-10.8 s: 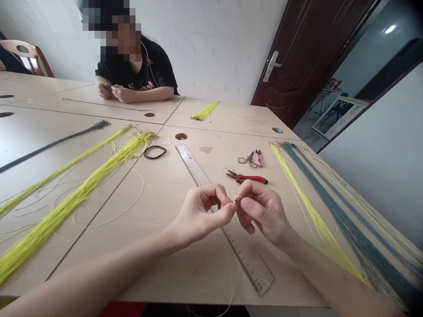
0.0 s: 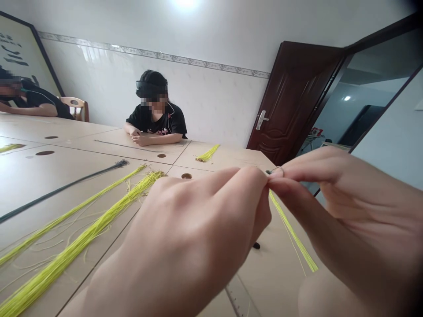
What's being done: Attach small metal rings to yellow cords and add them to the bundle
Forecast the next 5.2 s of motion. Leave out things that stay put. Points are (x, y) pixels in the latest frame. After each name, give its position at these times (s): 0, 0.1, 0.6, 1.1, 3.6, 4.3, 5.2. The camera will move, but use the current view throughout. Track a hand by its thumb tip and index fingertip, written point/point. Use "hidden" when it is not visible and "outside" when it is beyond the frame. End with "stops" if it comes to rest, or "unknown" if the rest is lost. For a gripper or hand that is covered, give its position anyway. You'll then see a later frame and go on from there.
clear plastic ruler: (238, 295) (238, 295) (238, 295) (238, 295) hidden (279, 230) (264, 237)
yellow cord with small metal ring: (271, 174) (270, 173) (263, 172) (259, 173) hidden (226, 246) (229, 248)
left hand: (255, 197)/(258, 198) (248, 194)/(252, 200) (251, 192)/(248, 203) (244, 189)/(245, 205) unknown
right hand: (280, 180)/(276, 191) (273, 178)/(270, 189) (270, 177)/(264, 180) (267, 184)/(262, 184) unknown

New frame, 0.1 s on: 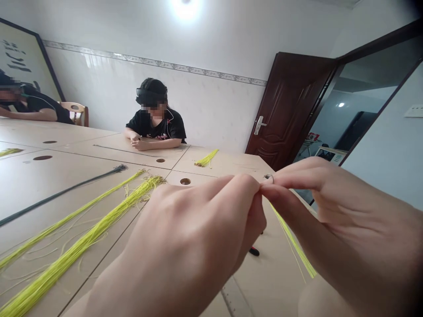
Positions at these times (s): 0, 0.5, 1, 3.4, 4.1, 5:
clear plastic ruler: (233, 296) (233, 296) (233, 296) hidden (278, 236) (264, 243)
yellow cord with small metal ring: (266, 180) (260, 179) (256, 180) hidden (225, 252) (228, 254)
right hand: (269, 185)/(267, 196) (266, 184)/(261, 186) (264, 191)/(259, 191) unknown

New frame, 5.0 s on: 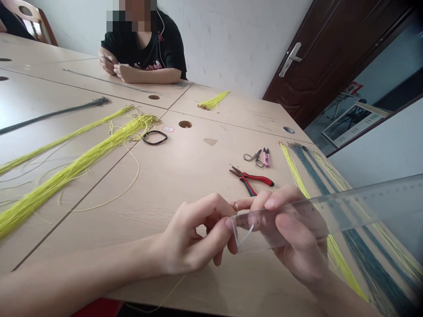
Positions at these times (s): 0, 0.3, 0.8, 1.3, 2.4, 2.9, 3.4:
clear plastic ruler: hidden hidden hidden hidden (325, 176) (212, 188) (215, 205)
yellow cord with small metal ring: (235, 210) (235, 210) (235, 210) (235, 210) (223, 191) (226, 194) (230, 198)
left hand: (233, 221)/(226, 236) (234, 221)/(226, 235) (234, 222)/(227, 237) (234, 222)/(225, 237) (227, 193)/(223, 208) (228, 193)/(224, 209) (231, 200)/(226, 216)
right hand: (279, 215)/(279, 213) (279, 212)/(275, 212) (280, 211)/(278, 213) (281, 211)/(278, 213) (259, 200)/(252, 203) (223, 225)/(228, 254) (223, 218)/(240, 241)

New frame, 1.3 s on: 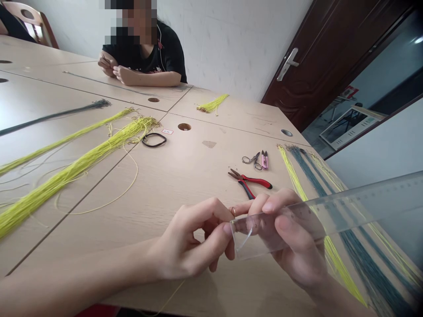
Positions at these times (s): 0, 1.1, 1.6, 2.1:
clear plastic ruler: hidden (319, 180) (210, 191) (213, 208)
yellow cord with small metal ring: (233, 213) (221, 194) (224, 197) (228, 201)
left hand: (232, 225)/(223, 240) (225, 196)/(221, 211) (226, 197)/(222, 212) (229, 203)/(224, 220)
right hand: (278, 214)/(275, 217) (257, 203)/(249, 207) (221, 228)/(226, 257) (221, 221)/(238, 245)

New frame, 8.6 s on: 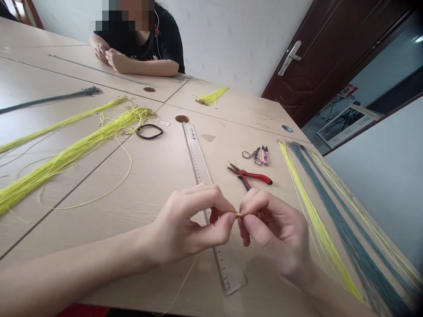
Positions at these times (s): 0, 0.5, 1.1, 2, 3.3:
yellow cord with small metal ring: (238, 215) (239, 220) (236, 220) (235, 220) (234, 225)
left hand: (227, 215)/(231, 226) (229, 223)/(234, 233) (226, 222)/(230, 235) (223, 220)/(223, 229) (222, 219)/(225, 231)
right hand: (242, 215)/(245, 227) (245, 215)/(242, 220) (240, 220)/(237, 221) (237, 223)/(238, 230) (246, 225)/(240, 237)

